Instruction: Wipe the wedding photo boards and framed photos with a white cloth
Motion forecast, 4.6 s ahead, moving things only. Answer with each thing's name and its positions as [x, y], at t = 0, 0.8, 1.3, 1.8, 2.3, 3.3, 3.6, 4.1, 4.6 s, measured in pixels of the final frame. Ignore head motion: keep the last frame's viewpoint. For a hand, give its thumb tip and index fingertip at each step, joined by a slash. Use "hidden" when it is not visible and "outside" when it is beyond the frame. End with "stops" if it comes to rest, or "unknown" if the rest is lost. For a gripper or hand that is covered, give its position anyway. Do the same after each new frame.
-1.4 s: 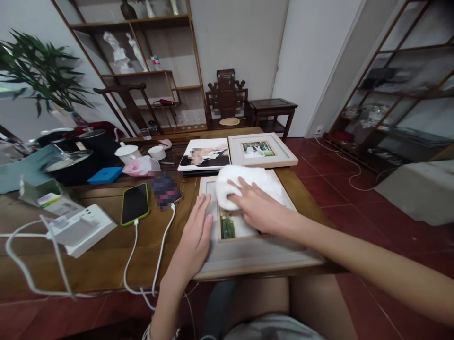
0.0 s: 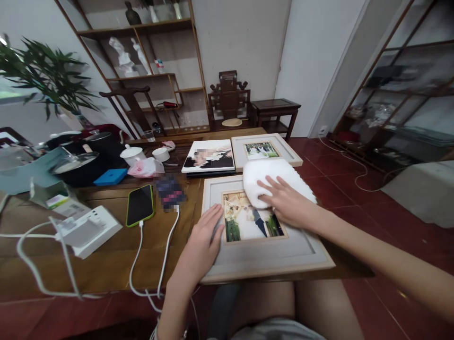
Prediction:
white cloth: [275, 183] [272, 177] [292, 257] [262, 181] [281, 262] [275, 256] [276, 218] [243, 202] hidden
left hand: [223, 225]/[224, 209] [223, 225]/[226, 210] [223, 226]/[227, 210] [223, 226]/[227, 210] [222, 225]/[225, 209] [221, 224]/[225, 210] [221, 224]/[225, 209] [215, 219]/[210, 195] [223, 226]/[225, 209]
right hand: [279, 206]/[258, 198] [268, 197]/[253, 189] [300, 307]/[270, 297] [260, 202]/[243, 195] [292, 311]/[266, 313] [288, 302]/[255, 300] [276, 252]/[249, 243] [239, 233]/[218, 227] unknown

